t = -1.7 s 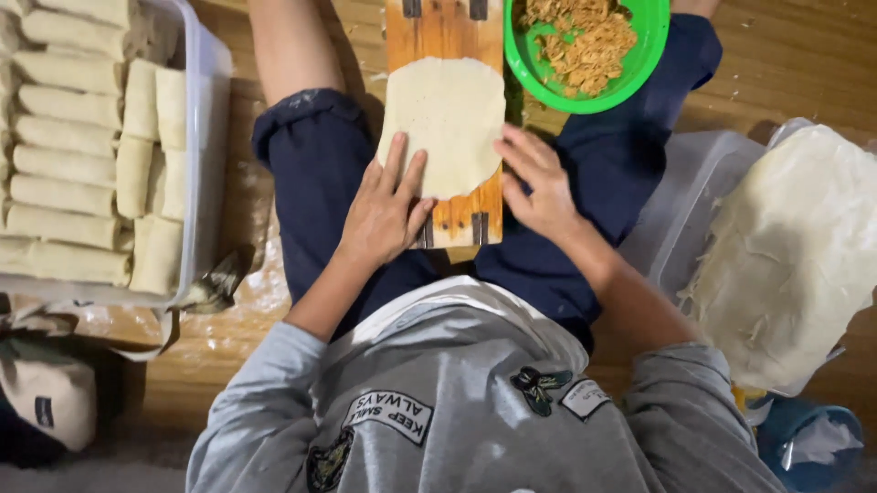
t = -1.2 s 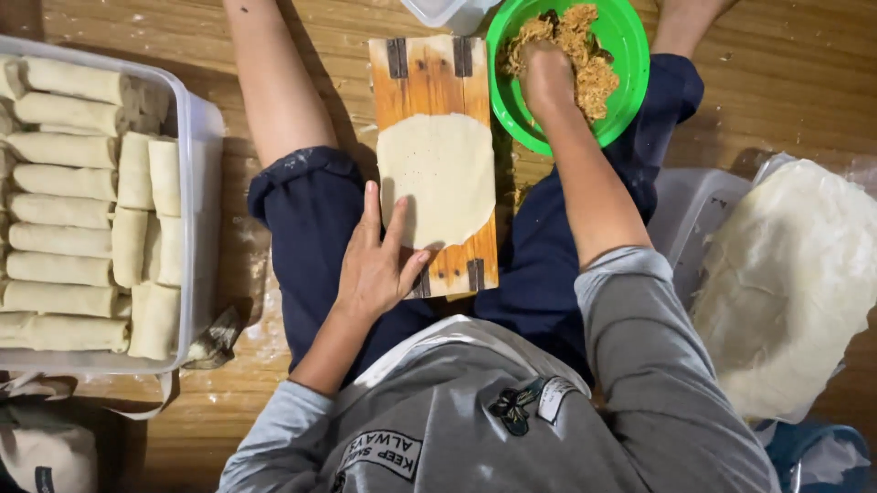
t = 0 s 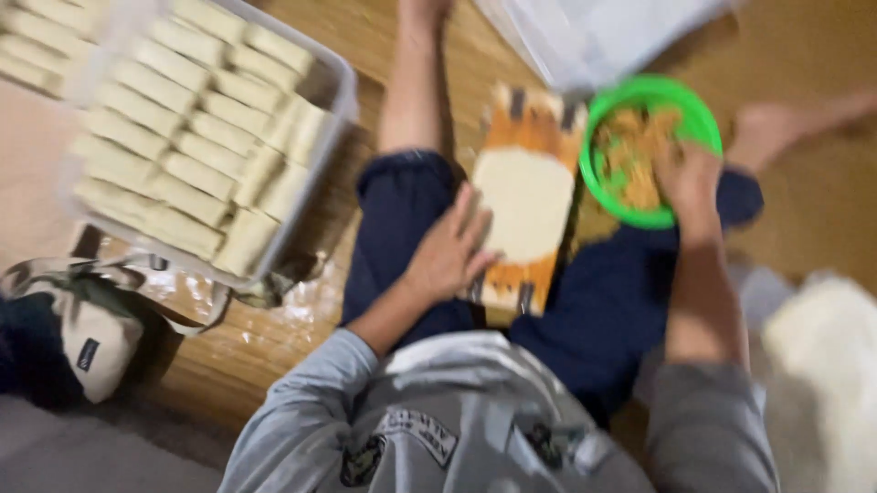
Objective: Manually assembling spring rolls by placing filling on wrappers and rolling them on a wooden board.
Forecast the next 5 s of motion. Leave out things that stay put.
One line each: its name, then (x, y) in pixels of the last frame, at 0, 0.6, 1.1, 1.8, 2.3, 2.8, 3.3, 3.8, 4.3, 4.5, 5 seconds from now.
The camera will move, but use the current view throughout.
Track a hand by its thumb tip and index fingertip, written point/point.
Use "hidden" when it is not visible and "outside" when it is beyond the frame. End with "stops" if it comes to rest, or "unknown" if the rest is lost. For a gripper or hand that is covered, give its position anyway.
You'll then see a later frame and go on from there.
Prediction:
pinch of shredded orange filling: (669, 153) (523, 235) (516, 236) (519, 233) (524, 227) (523, 227) (522, 232) stops
left hand: (496, 255)/(487, 214) (491, 239)/(494, 220) (503, 234)/(507, 228) (499, 231)/(506, 222) (513, 243)/(503, 240) (510, 242)/(502, 239) (501, 236)/(502, 228) (507, 244)/(515, 223) (507, 237)/(507, 222) (509, 232)/(515, 225) (512, 254)/(507, 256)
right hand: (667, 151)/(676, 155) (529, 248)/(524, 223) (536, 241)/(533, 234) (574, 242)/(580, 240) (520, 245)/(523, 245) (526, 248)/(525, 242) (534, 252)/(530, 235) (527, 251)/(530, 225) (529, 241)/(533, 228) (525, 241)/(527, 233) (545, 251)/(549, 239)

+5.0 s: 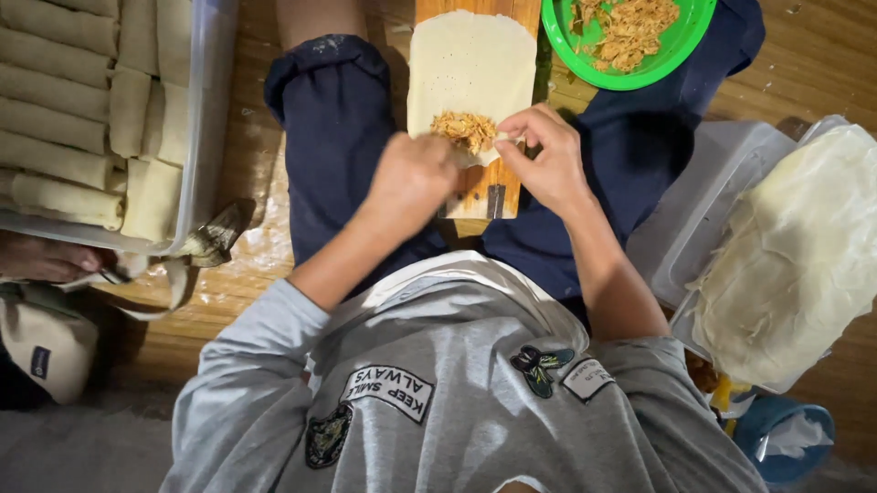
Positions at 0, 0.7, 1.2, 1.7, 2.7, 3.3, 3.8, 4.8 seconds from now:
pale spring roll wrapper: (471, 86) (475, 85) (475, 83) (479, 79) (471, 78) (442, 82) (448, 86) (446, 71)
left hand: (457, 158)/(451, 162) (465, 162)/(456, 143) (453, 126)/(444, 122) (455, 128)/(464, 95) (495, 165)/(499, 127) (467, 157)/(478, 115) (471, 155)/(463, 107) (445, 140)/(440, 104)
right hand: (498, 147)/(500, 130) (484, 155)/(484, 150) (496, 128)/(496, 124) (499, 123)/(505, 112) (494, 188)/(506, 158) (463, 194)/(495, 163) (505, 185)/(525, 143) (428, 73)/(440, 36)

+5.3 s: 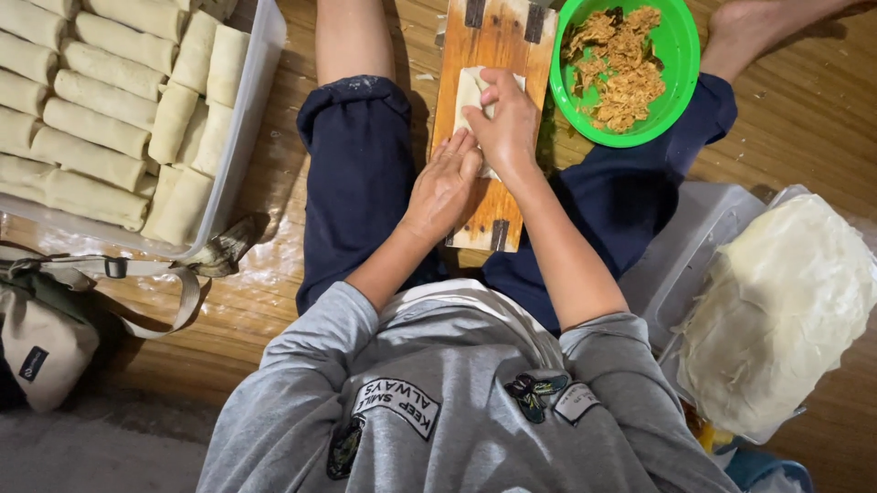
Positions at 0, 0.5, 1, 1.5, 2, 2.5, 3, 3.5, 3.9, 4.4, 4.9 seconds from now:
pale spring roll wrapper: (478, 115) (492, 122) (498, 123) (500, 119) (499, 125) (503, 121) (510, 111) (514, 83) (513, 79) (501, 135) (490, 120)
left hand: (477, 173)/(473, 153) (494, 180)/(483, 156) (481, 169)/(486, 152) (486, 177)/(489, 158) (475, 135)/(489, 114) (480, 145)/(486, 122) (492, 134)/(504, 100) (494, 63)/(498, 42) (493, 106)/(503, 60) (487, 116)/(481, 104) (481, 147)/(459, 68)
right hand: (473, 112)/(484, 77) (501, 173)/(513, 155) (506, 175)/(509, 165) (503, 175)/(504, 156) (525, 148)/(518, 136) (521, 153)/(519, 134) (515, 134)/(519, 110) (545, 71)/(531, 63) (516, 110)/(525, 69) (517, 128)/(527, 126) (484, 166)/(505, 101)

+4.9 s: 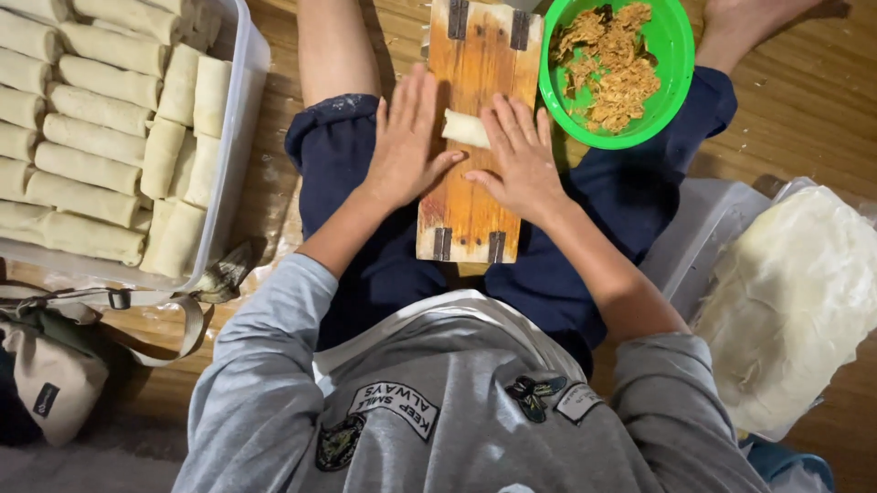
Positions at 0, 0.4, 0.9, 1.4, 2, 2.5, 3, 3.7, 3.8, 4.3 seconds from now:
pale spring roll wrapper: (470, 130) (481, 131) (412, 176) outside hidden hidden hidden hidden hidden hidden
pale spring roll wrapper: hidden hidden hidden hidden hidden hidden (833, 278) (834, 276) (831, 271) (821, 218)
left hand: (464, 157)/(435, 83) (456, 127)/(465, 91) (414, 180)/(398, 157) outside outside unknown
right hand: (468, 174)/(483, 111) (479, 147)/(473, 116) (424, 183)/(416, 161) (397, 218)/(389, 195) (435, 226)/(427, 203) (568, 254)/(567, 240) (784, 286)/(792, 278) (787, 266)/(794, 242) (771, 270)/(787, 236) (834, 202)/(837, 204)

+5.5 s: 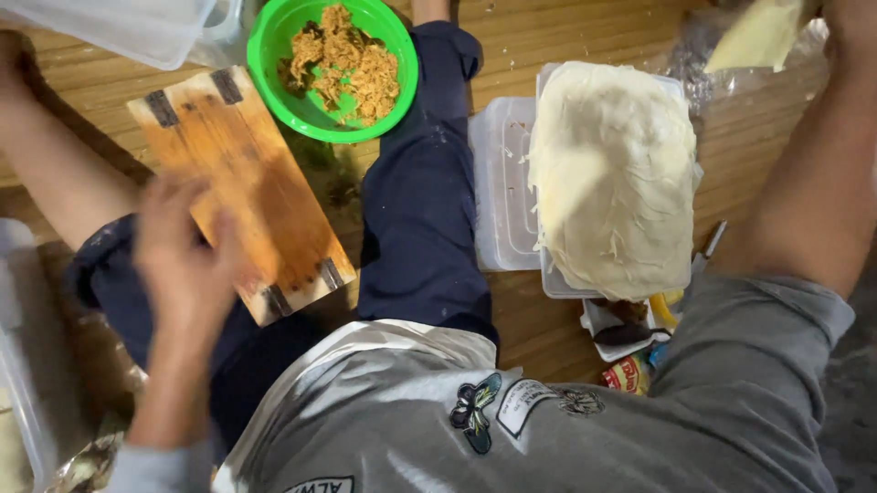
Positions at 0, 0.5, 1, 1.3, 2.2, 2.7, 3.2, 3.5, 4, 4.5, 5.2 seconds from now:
pale spring roll wrapper: (758, 37) (350, 118) (231, 249) (262, 272) (262, 175) (268, 205) (285, 197) (251, 144) (278, 205) (286, 209) (286, 209)
pinch of shredded orange filling: hidden hidden hidden hidden hidden hidden hidden hidden hidden (378, 63) (354, 79)
left hand: (226, 218)/(208, 186) (306, 128)/(349, 138) (202, 236)/(218, 239) (217, 297)/(216, 268) (167, 191)/(166, 186) (229, 263)/(238, 245) (199, 232)/(207, 213) (201, 192)/(208, 162) (259, 261)/(250, 231) (269, 269)/(243, 227) (265, 270)/(222, 228)
right hand: outside (368, 121)/(370, 103) (240, 239)/(235, 212) (268, 177)/(249, 242) (282, 158)/(266, 148) (324, 216)/(301, 212) (310, 181)/(288, 170) (297, 156)/(272, 148) (326, 246)/(305, 218) (390, 88)/(386, 85) (359, 84)/(353, 67)

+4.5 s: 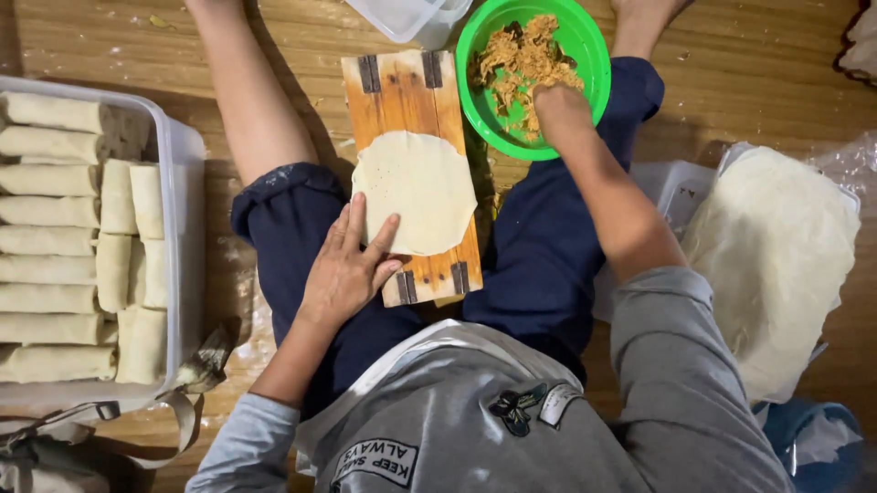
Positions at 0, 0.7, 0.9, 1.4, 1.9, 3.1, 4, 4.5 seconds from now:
pinch of shredded orange filling: (555, 82) (539, 99) (465, 155) (391, 236) (395, 228) (400, 233) (408, 234) (419, 240)
left hand: (403, 264)/(395, 217) (398, 263)/(379, 213) (386, 255)/(364, 211) (386, 244)/(382, 234) (361, 248)/(366, 239) (382, 240)/(379, 230) (409, 251)/(405, 243) (414, 253)/(415, 233)
right hand: (556, 110)/(552, 105) (542, 105)/(544, 87) (470, 173)/(466, 149) (405, 239)/(395, 238) (390, 277)/(388, 276) (424, 239)/(421, 239) (432, 251)/(430, 246) (439, 249)/(436, 246)

